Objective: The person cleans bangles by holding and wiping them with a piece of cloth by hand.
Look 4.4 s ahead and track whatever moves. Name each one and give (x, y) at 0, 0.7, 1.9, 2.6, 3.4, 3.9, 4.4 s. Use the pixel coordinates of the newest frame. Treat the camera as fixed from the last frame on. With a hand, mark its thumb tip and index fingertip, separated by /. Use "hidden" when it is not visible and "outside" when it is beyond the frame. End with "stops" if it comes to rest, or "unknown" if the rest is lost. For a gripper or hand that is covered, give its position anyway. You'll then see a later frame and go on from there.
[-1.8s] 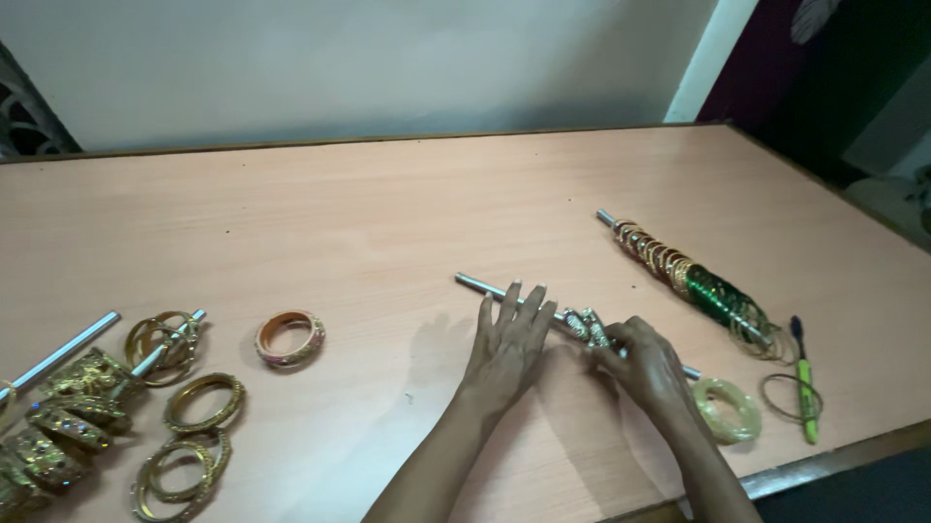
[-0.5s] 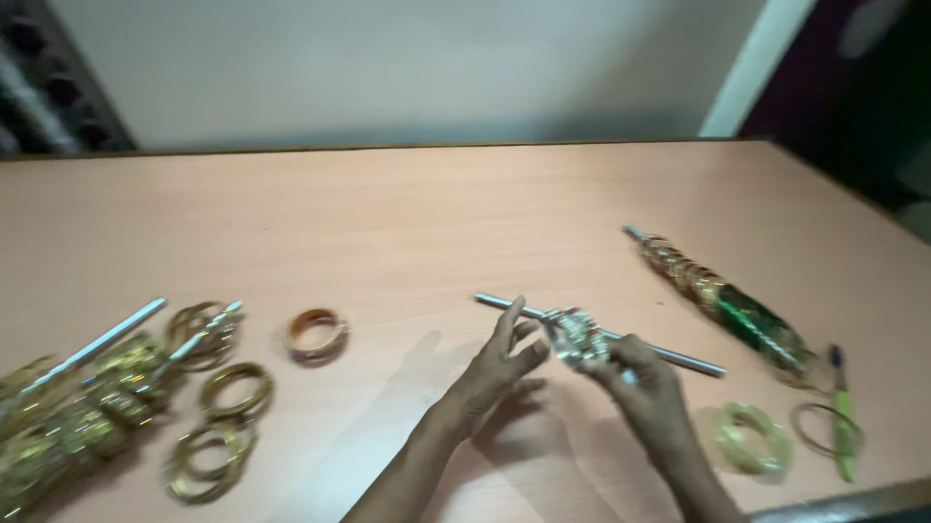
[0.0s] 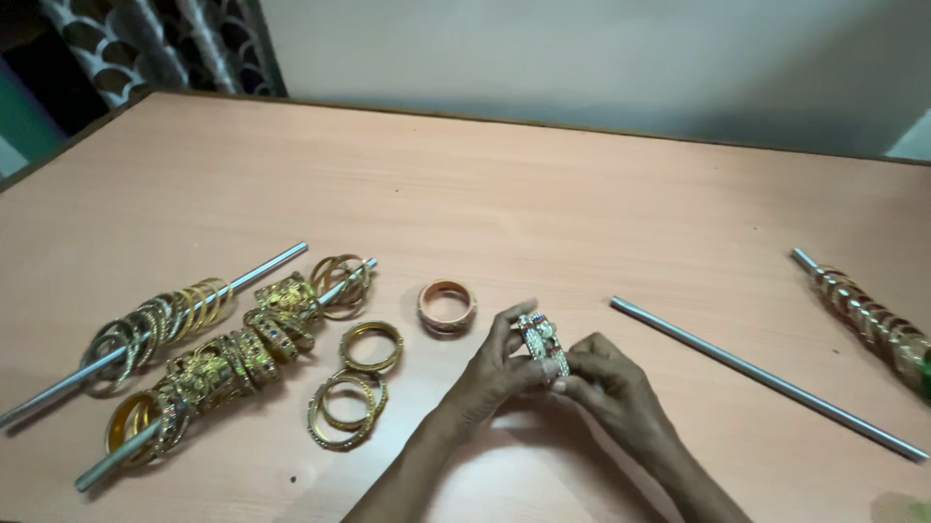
pair of silver jewelled bangles: (543, 346) (538, 326) (551, 336) (562, 353) (553, 345) stops
left hand: (553, 367)/(529, 298) (545, 351)/(525, 288) (563, 377)/(528, 285) (571, 402)/(556, 302) (573, 400)/(551, 298) (570, 387)/(551, 297) (567, 378)/(542, 294)
right hand: (554, 385)/(548, 365) (559, 369)/(547, 364) (560, 378)/(548, 365) (563, 393)/(548, 384) (579, 375)/(560, 369) stops

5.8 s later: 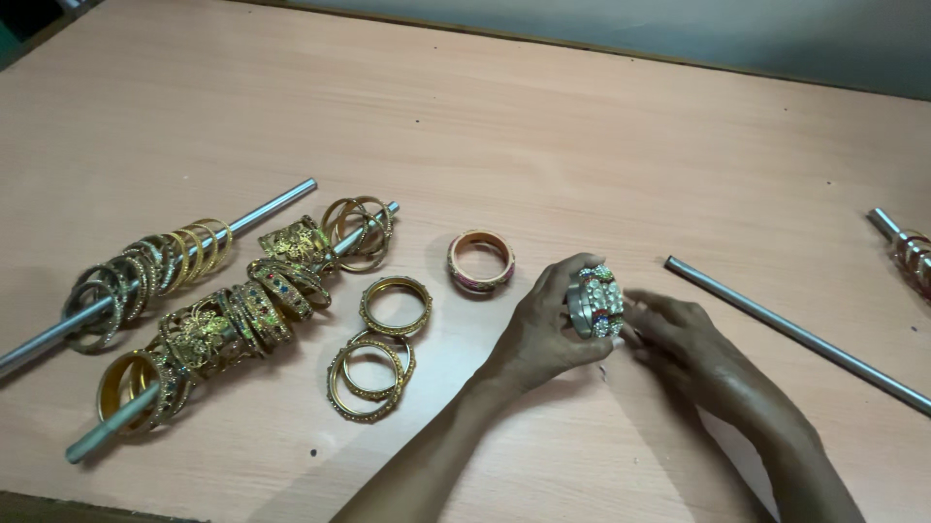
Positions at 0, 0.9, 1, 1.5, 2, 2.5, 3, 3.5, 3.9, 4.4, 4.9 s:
pair of silver jewelled bangles: (596, 302) (593, 296) (591, 296) (590, 304) (589, 302) (580, 293) (587, 303) (594, 307) (585, 296) (595, 310) (598, 310)
small white cloth wad: hidden (648, 274) (649, 275) (656, 265) (625, 284) (600, 297) hidden hidden hidden hidden hidden
left hand: (613, 348)/(599, 255) (612, 337)/(590, 249) (613, 338)/(588, 249) (612, 341)/(590, 254) (615, 342)/(590, 255) (608, 335)/(580, 247) (615, 344)/(590, 255) (619, 351)/(595, 258) (614, 343)/(591, 257) (617, 347)/(594, 259) (622, 355)/(600, 261)
right hand: (629, 351)/(615, 295) (650, 267)/(633, 261) (662, 264)/(641, 264) (656, 269)/(657, 252) (639, 288)/(632, 267) (613, 304)/(602, 281) (615, 287)/(607, 267) (623, 286)/(610, 265) (620, 292)/(613, 275) (621, 288)/(610, 268) (627, 284)/(616, 266)

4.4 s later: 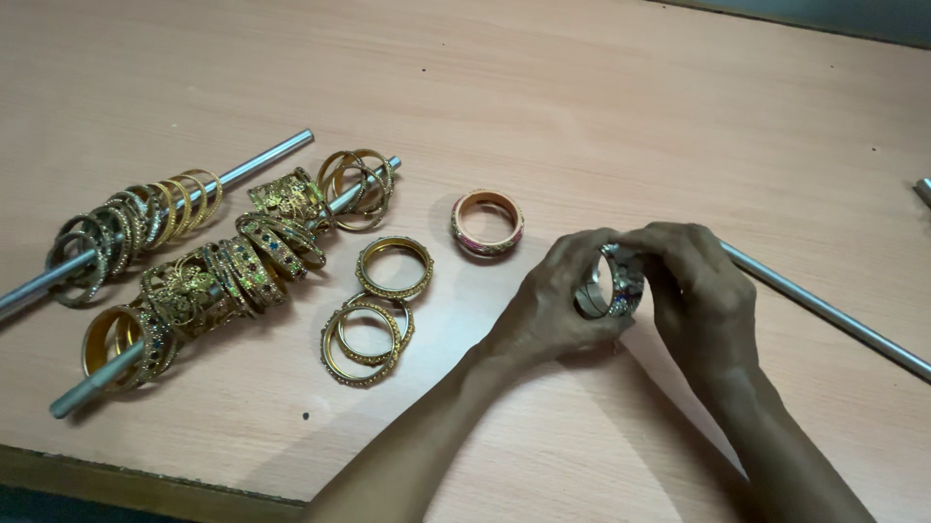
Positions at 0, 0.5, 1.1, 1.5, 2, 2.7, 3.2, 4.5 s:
pair of silver jewelled bangles: (608, 282) (611, 282) (598, 273) (594, 265) (607, 275) (604, 272) (576, 246) (594, 257)
small white cloth wad: hidden hidden hidden (619, 269) (636, 253) (634, 250) (611, 268) (622, 253)
left hand: (629, 322)/(610, 227) (634, 331)/(617, 230) (626, 316)/(606, 222) (621, 306)/(594, 214) (630, 315)/(609, 225) (627, 314)/(603, 222) (612, 288)/(577, 204) (622, 297)/(588, 220)
right hand: (638, 259)/(628, 235) (645, 254)/(635, 234) (627, 266)/(623, 243) (630, 264)/(622, 243) (644, 253)/(643, 232) (640, 256)/(638, 237) (621, 269)/(620, 250) (634, 255)/(633, 240)

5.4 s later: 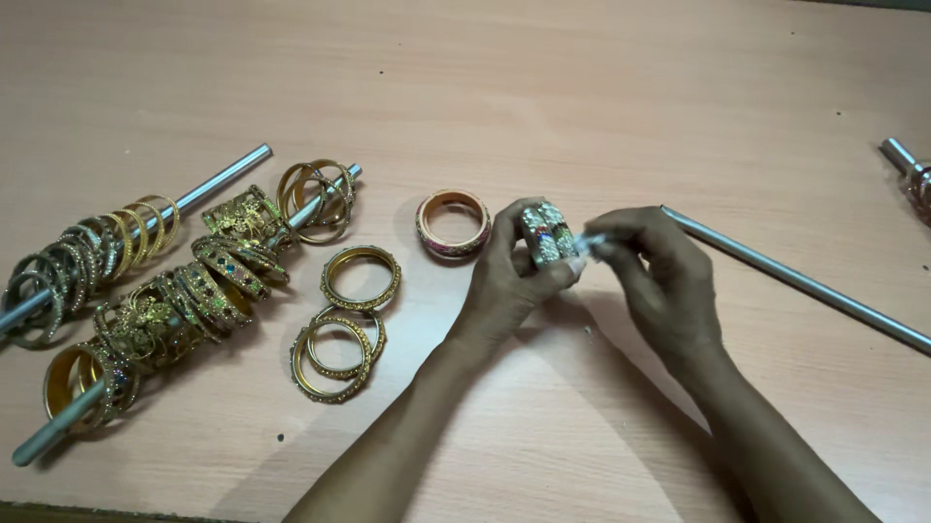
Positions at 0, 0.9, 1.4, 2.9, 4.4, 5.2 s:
pair of silver jewelled bangles: (548, 235) (576, 247) (579, 271) (596, 236) (565, 234) (571, 241)
small white cloth wad: (588, 243) (642, 218) (641, 218) hidden (623, 249) (628, 220)
left hand: (581, 266)/(545, 200) (597, 266)/(553, 228) (591, 286)/(578, 280) (606, 286)/(598, 266) (592, 272)/(584, 268) (600, 273)/(588, 259)
right hand: (599, 247)/(597, 230) (603, 272)/(605, 233) (603, 285)/(594, 241) (619, 239)/(613, 249) (598, 246)/(594, 249) (627, 229)/(624, 206)

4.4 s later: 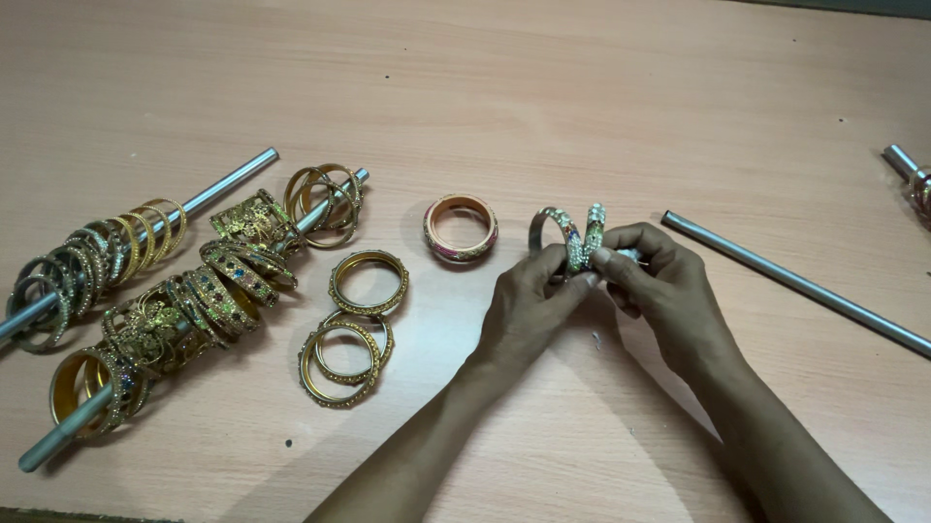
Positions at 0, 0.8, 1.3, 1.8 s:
small white cloth wad: (627, 254) (632, 225) (613, 234) (606, 237)
right hand: (601, 251)/(597, 254) (631, 234)/(628, 212) (618, 239)/(611, 223) (618, 241)/(609, 226)

